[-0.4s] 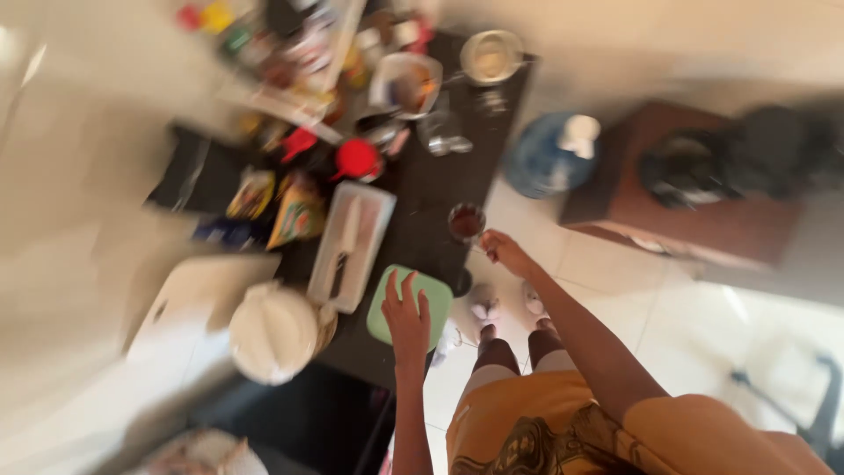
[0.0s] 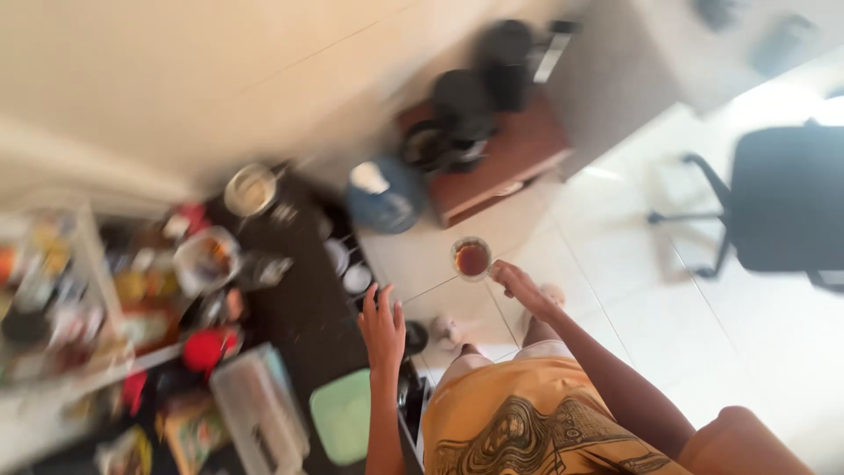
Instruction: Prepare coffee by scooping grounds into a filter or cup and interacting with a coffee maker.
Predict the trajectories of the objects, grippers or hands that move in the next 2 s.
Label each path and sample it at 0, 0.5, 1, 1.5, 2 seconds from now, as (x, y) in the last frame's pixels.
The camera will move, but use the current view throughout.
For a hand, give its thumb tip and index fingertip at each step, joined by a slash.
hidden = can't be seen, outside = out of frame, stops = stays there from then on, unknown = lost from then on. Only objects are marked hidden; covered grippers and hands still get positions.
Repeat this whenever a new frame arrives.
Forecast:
glass mug of coffee: (471, 259) (738, 214) (797, 104) (792, 19) (761, 29)
left hand: (396, 302)/(388, 287) (653, 208)/(654, 185) (688, 148)/(690, 126) (692, 100)/(710, 72) (701, 117)/(708, 81)
right hand: (498, 274)/(494, 282) (763, 245)/(746, 250) (818, 137)/(802, 143) (808, 46)/(797, 52) (780, 51)/(772, 59)

